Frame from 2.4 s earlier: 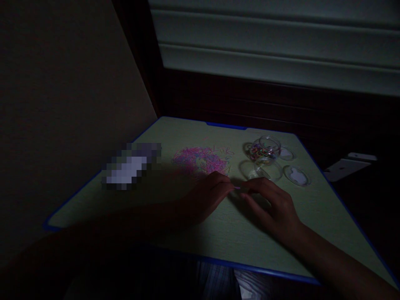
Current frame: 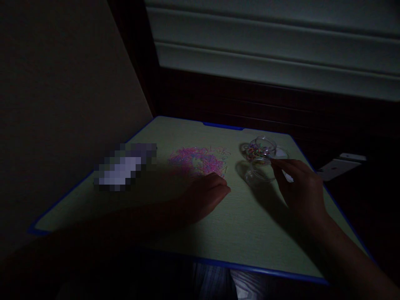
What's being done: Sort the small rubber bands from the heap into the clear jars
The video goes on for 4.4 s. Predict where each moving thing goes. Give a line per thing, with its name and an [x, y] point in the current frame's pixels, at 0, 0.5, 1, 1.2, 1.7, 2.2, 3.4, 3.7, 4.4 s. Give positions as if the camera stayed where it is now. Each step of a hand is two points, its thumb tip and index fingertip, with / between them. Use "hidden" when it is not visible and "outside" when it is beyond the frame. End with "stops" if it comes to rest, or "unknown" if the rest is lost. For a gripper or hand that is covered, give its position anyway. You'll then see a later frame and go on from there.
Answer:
small pale green rubber band: hidden hidden hidden hidden hidden hidden hidden [227, 183] [232, 195]
left hand: [225, 194]/[228, 194] [225, 193]/[228, 193] [219, 184]/[221, 186] [213, 194]/[212, 198] [209, 209]/[205, 211] [218, 210]/[211, 217] [223, 186]/[224, 182] [223, 186]/[224, 183] [228, 195]/[228, 197]
right hand: [276, 170]/[269, 162] [275, 171]/[267, 163] [258, 194]/[247, 183] [255, 196]/[245, 186] [254, 196]/[245, 187] [251, 198]/[244, 189] [251, 199]/[242, 190] [250, 198]/[241, 190] [242, 207]/[235, 196]

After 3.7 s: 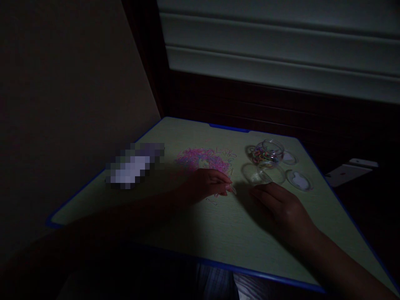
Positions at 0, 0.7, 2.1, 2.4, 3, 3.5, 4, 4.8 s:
small pale green rubber band: [234, 185] [239, 198] [240, 198] [257, 181] [275, 165] [274, 165] hidden hidden
left hand: [230, 188]/[230, 185] [235, 198]/[234, 199] [234, 200]/[234, 201] [231, 194]/[232, 196] [227, 187]/[228, 189] [227, 186]/[228, 189] [226, 186]/[228, 189] [207, 203]/[211, 204]
right hand: [257, 202]/[248, 193] [249, 211]/[242, 199] [257, 209]/[247, 201] [267, 195]/[260, 186] [282, 175]/[275, 167] [281, 176]/[273, 169] [277, 179]/[270, 170] [266, 195]/[256, 185]

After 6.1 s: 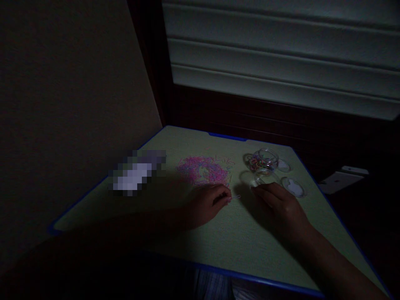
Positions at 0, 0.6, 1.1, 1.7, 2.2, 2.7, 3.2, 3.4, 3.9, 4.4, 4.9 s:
small pale yellow rubber band: [232, 195] [236, 194] [237, 198] [237, 199] [238, 200] [247, 192] [272, 174] stops
right hand: [259, 200]/[251, 192] [253, 206]/[245, 196] [247, 207]/[241, 195] [249, 208]/[240, 201] [249, 209]/[242, 204] [262, 202]/[254, 192] [278, 185]/[272, 177] [279, 185]/[275, 176] [278, 186]/[274, 174] [277, 186]/[273, 174] [274, 186]/[272, 176]

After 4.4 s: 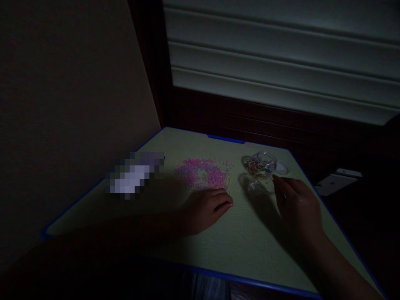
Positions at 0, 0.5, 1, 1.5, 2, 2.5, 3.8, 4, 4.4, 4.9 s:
left hand: [232, 206]/[232, 206] [230, 206]/[232, 207] [231, 207]/[232, 208] [230, 207]/[232, 208] [231, 207]/[232, 208] [227, 199]/[230, 200] [217, 206]/[215, 204] [216, 205]/[215, 205] [216, 204]/[215, 205] [212, 203]/[213, 205]
right hand: [276, 189]/[272, 177] [273, 189]/[271, 178] [272, 189]/[270, 178] [271, 189]/[269, 181] [271, 189]/[269, 180] [268, 192]/[264, 183] [254, 208]/[248, 202] stops

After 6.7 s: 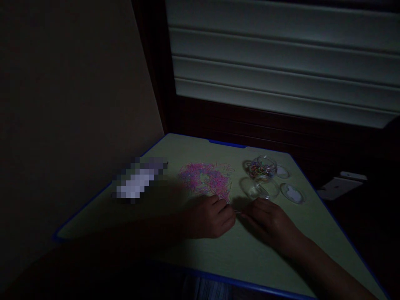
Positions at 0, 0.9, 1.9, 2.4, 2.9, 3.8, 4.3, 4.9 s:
small pale rubber band: [238, 212] [269, 180] [270, 181] hidden hidden hidden hidden hidden
left hand: [229, 218]/[231, 216] [227, 217]/[227, 216] [227, 216]/[226, 216] [226, 216]/[226, 215] [220, 204]/[219, 206] [216, 207]/[214, 211] [212, 208]/[215, 210] [223, 209]/[227, 208]
right hand: [246, 219]/[244, 218] [275, 193]/[270, 184] [274, 193]/[270, 183] [268, 198]/[262, 188] [255, 213]/[246, 205] [255, 213]/[246, 207] [254, 213]/[245, 207] [256, 211]/[249, 205]

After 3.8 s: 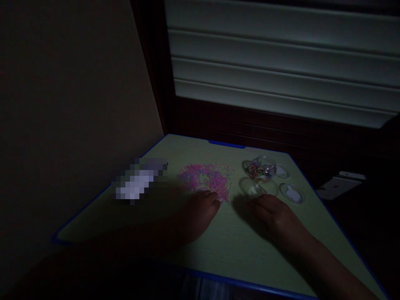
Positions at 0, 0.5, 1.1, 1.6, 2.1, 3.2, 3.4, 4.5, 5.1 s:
small pale rubber band: hidden hidden [232, 204] [234, 208] [235, 211] [236, 211] [236, 212] [238, 212] [241, 204]
left hand: [216, 207]/[214, 211] [213, 208]/[216, 210] [223, 209]/[227, 208] [226, 211]/[229, 210] [228, 215]/[231, 213] stops
right hand: [255, 213]/[246, 207] [254, 213]/[245, 207] [256, 211]/[249, 205] [246, 217]/[240, 209] [242, 220]/[236, 214] [242, 217]/[238, 216] [241, 218]/[237, 214] [243, 218]/[243, 219] [252, 214]/[247, 210]

